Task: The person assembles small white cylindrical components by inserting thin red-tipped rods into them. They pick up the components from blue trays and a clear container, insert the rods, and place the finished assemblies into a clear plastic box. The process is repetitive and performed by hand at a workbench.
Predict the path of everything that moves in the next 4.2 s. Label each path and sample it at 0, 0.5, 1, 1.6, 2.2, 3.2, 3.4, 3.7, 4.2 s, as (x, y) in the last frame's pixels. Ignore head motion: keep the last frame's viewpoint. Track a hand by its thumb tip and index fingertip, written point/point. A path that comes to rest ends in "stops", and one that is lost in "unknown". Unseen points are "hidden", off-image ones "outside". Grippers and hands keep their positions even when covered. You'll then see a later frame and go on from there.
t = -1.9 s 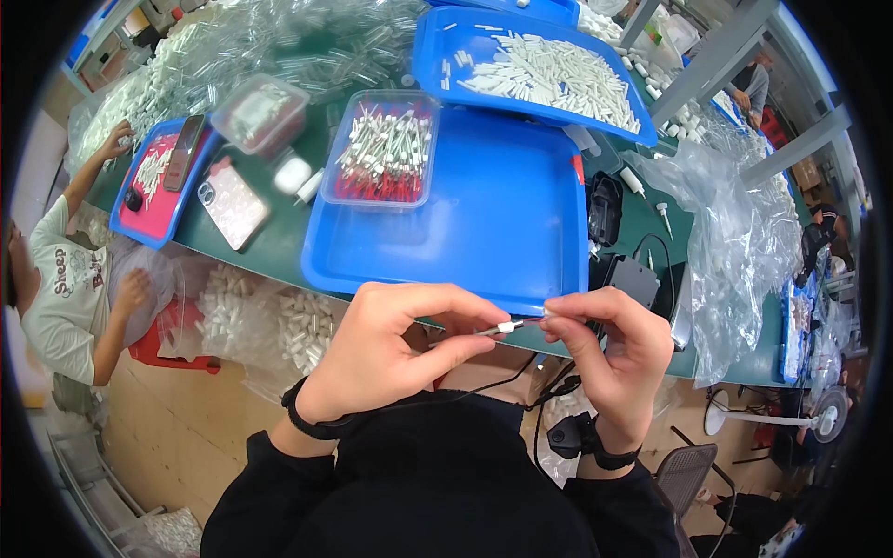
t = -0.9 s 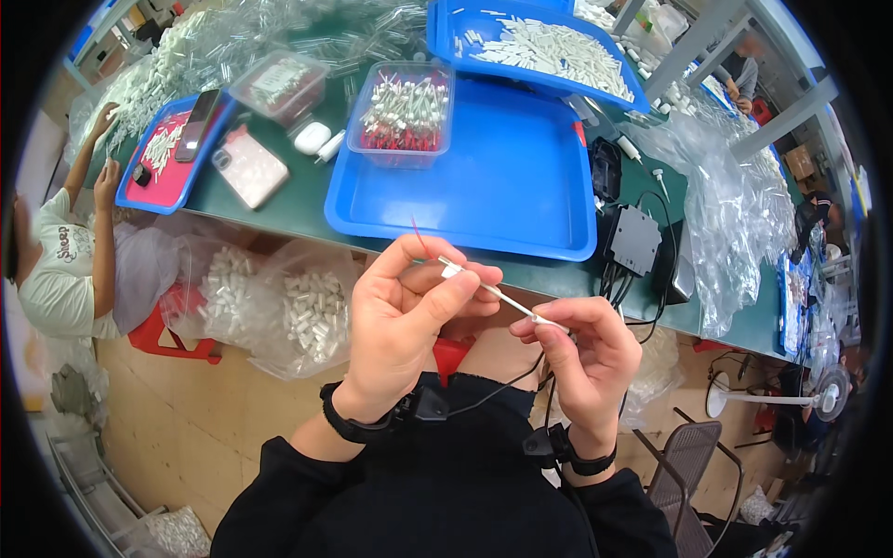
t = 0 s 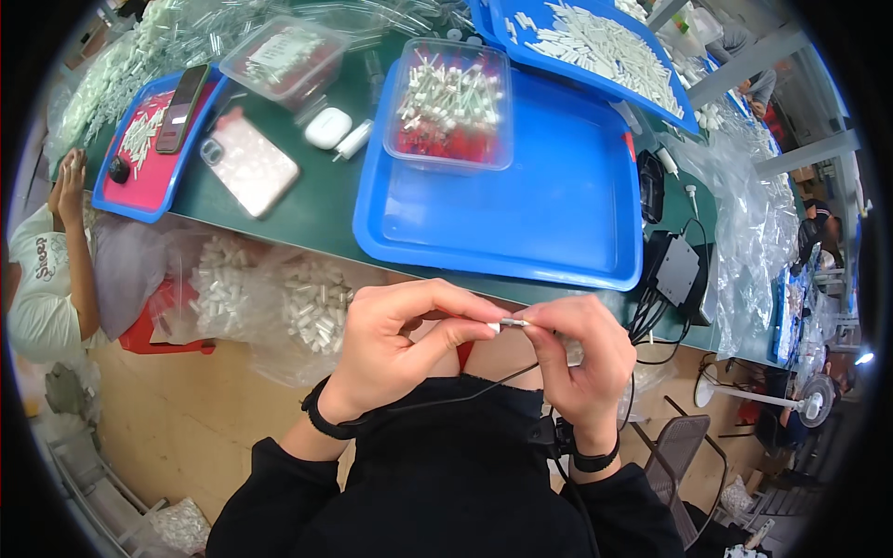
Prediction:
thin red-tipped rod with white collar: (500, 325) (477, 327) (546, 210) (548, 180) stops
thin red-tipped rod with white collar: hidden hidden hidden hidden hidden (536, 82) (618, 154) (640, 207) (615, 246)
small white plastic sleeve: (519, 324) (494, 326) (543, 207) hidden hidden hidden hidden hidden hidden
small white plastic sleeve: hidden hidden hidden hidden hidden hidden (648, 172) (668, 224) (623, 254)
left hand: (480, 323)/(486, 316) (454, 320)/(462, 314) (517, 210)/(516, 195) (516, 216)/(503, 178) (478, 167)/(477, 145) (494, 99)/(497, 91) (556, 146)/(564, 140) (592, 202)/(606, 190) (577, 244)/(608, 232)
right hand: (525, 322)/(533, 317) (486, 336)/(499, 289) unknown

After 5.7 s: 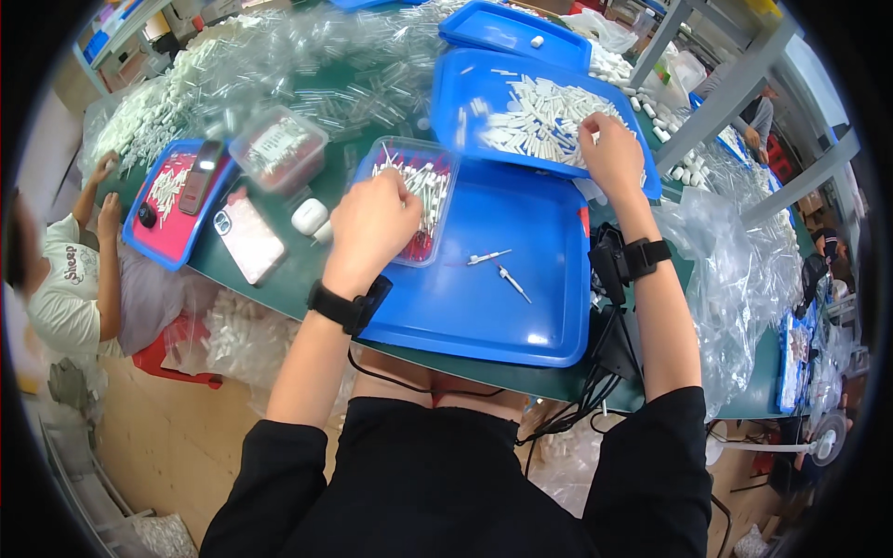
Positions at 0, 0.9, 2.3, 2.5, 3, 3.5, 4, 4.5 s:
thin red-tipped rod with white collar: hidden (461, 197) (479, 282) (482, 283) (500, 306) (508, 334) (505, 343) (480, 290)
small white plastic sleeve: hidden (549, 208) (545, 324) (541, 321) (552, 314) (524, 332) (521, 341) hidden
left hand: (410, 199)/(398, 199) (431, 214)/(433, 212) (511, 304)/(492, 280) (515, 306)/(498, 281) (491, 310)/(500, 296) (497, 328)/(507, 320) (495, 338)/(505, 327) (462, 292)/(478, 254)
right hand: (585, 129)/(586, 130) (552, 217)/(546, 212) (543, 334)/(542, 311) (542, 331)/(540, 310) (553, 322)/(554, 310) (525, 335)/(537, 326) (513, 348)/(525, 309) (475, 447)/(479, 440)

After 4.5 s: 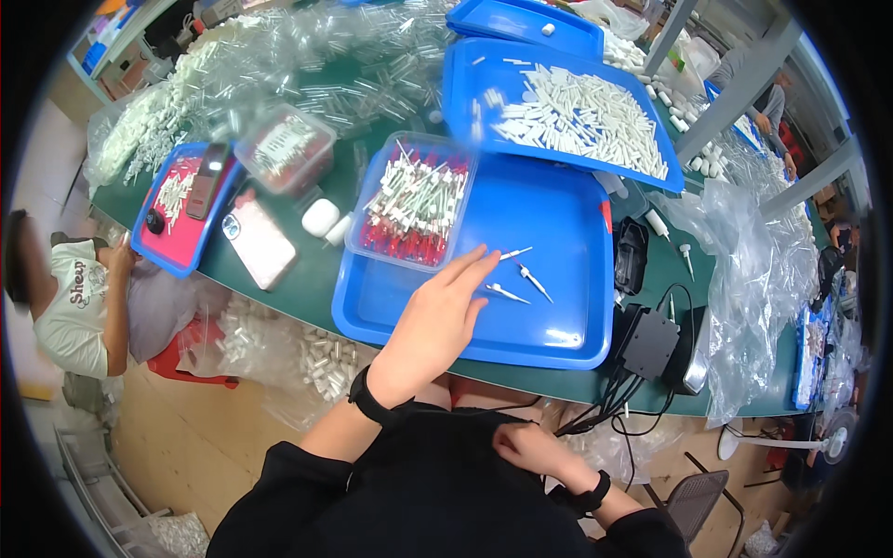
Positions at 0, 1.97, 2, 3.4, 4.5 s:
thin red-tipped rod with white collar: hidden hidden hidden (391, 306) (480, 344)
left hand: (481, 294)/(497, 255) (389, 203)/(386, 203) (388, 202)/(385, 201) (362, 304)/(360, 310) (457, 343)/(461, 302)
right hand: (495, 448)/(499, 440) (607, 130)/(610, 131) (610, 128)/(612, 129) (518, 499)/(530, 485) (543, 446)/(530, 421)

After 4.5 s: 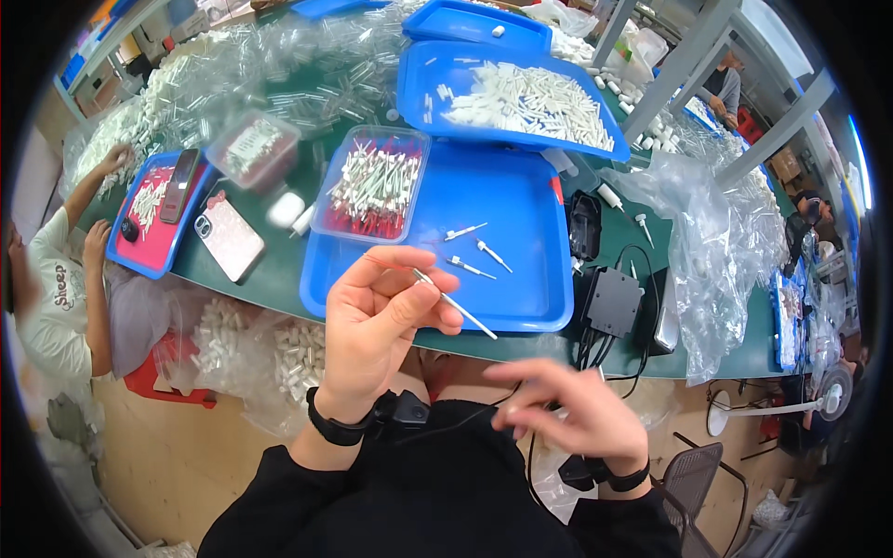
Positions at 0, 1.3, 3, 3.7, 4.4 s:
thin red-tipped rod with white collar: (441, 294) (489, 317) (516, 240) stops
thin red-tipped rod with white collar: hidden hidden hidden (419, 226) (473, 273)
left hand: (417, 287)/(418, 251) (476, 319)/(474, 307) (352, 202)/(341, 185) (409, 234)/(424, 215) (438, 283)/(457, 267)
right hand: (519, 403)/(502, 378) (509, 329)/(522, 318) (522, 241)/(527, 204) (541, 109)/(534, 112) (526, 282)/(519, 263)

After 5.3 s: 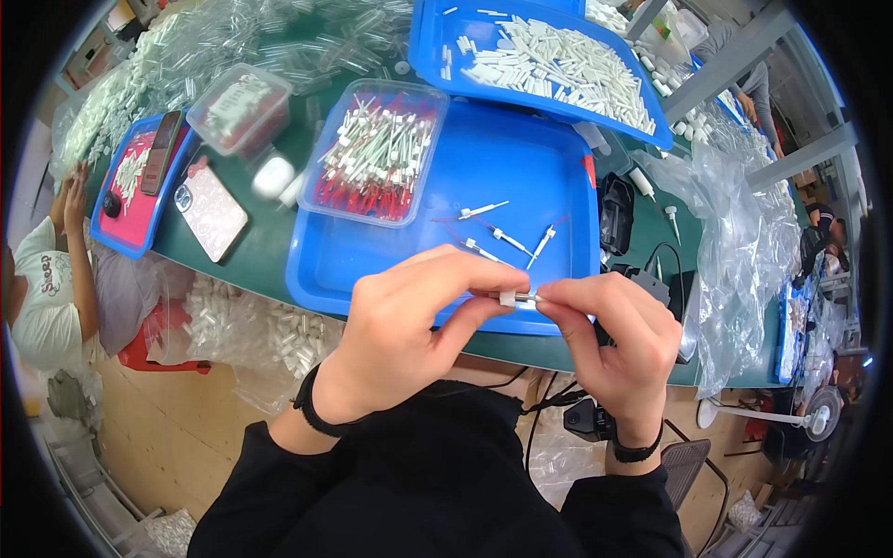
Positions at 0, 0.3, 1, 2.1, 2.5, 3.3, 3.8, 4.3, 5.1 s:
thin red-tipped rod with white collar: (513, 299) (510, 309) (489, 245) stops
thin red-tipped rod with white collar: hidden hidden hidden (508, 249) (516, 282) (511, 316) (516, 193) stops
thin red-tipped rod with white collar: hidden hidden hidden hidden hidden hidden hidden (404, 117) (532, 275)
small white plastic sleeve: hidden hidden hidden (565, 248) (576, 289) (529, 316) hidden hidden hidden
left hand: (489, 296)/(513, 277) (483, 303)/(505, 289) (361, 169)/(357, 163) (461, 259)/(476, 240) (474, 279)/(487, 268) (488, 325)/(502, 296) (390, 160)/(380, 156) (381, 133)/(377, 136) (521, 279)/(542, 231)
right hand: (551, 303)/(558, 291) (529, 316)/(539, 290) (582, 77)/(584, 73) (567, 259)/(545, 233) (574, 301)/(559, 273) (513, 323)/(511, 263) (593, 77)/(599, 70) (600, 70)/(604, 76) (582, 300)/(566, 347)

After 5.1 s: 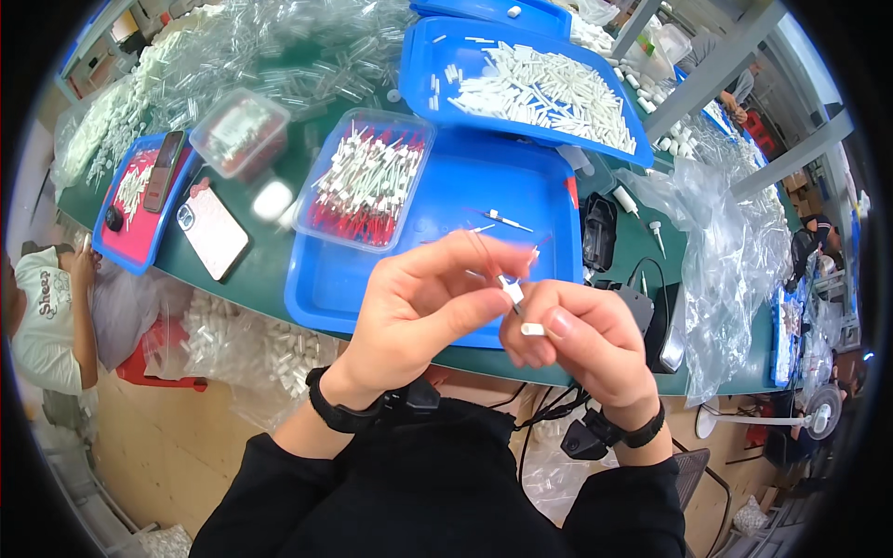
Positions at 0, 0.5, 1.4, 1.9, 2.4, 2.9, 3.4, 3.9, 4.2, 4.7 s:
thin red-tipped rod with white collar: (512, 293) (479, 291) (499, 307) (479, 292) (507, 238) stops
thin red-tipped rod with white collar: hidden hidden hidden hidden hidden hidden (364, 136) (521, 280) (529, 294) (534, 298)
small white plastic sleeve: (532, 329) (550, 317) (517, 311) hidden hidden hidden hidden hidden hidden hidden
small white plastic sleeve: hidden hidden hidden hidden hidden hidden (553, 198) (555, 277) (539, 297) hidden
left hand: (497, 295)/(517, 252) (456, 289)/(456, 263) (481, 311)/(481, 295) (467, 306)/(470, 263) (382, 194)/(371, 182) (392, 179)/(378, 176) (366, 131)/(370, 127) (491, 278)/(500, 258) (511, 295)/(511, 280) (519, 298)/(531, 274)
right hand: (553, 313)/(541, 357) (551, 326)/(547, 306) (523, 315)/(526, 304) (491, 296)/(490, 256) (568, 109)/(577, 109) (586, 81)/(589, 94) (561, 207)/(553, 191) (554, 290)/(555, 257) (548, 305)/(541, 284) (551, 304)/(547, 285)

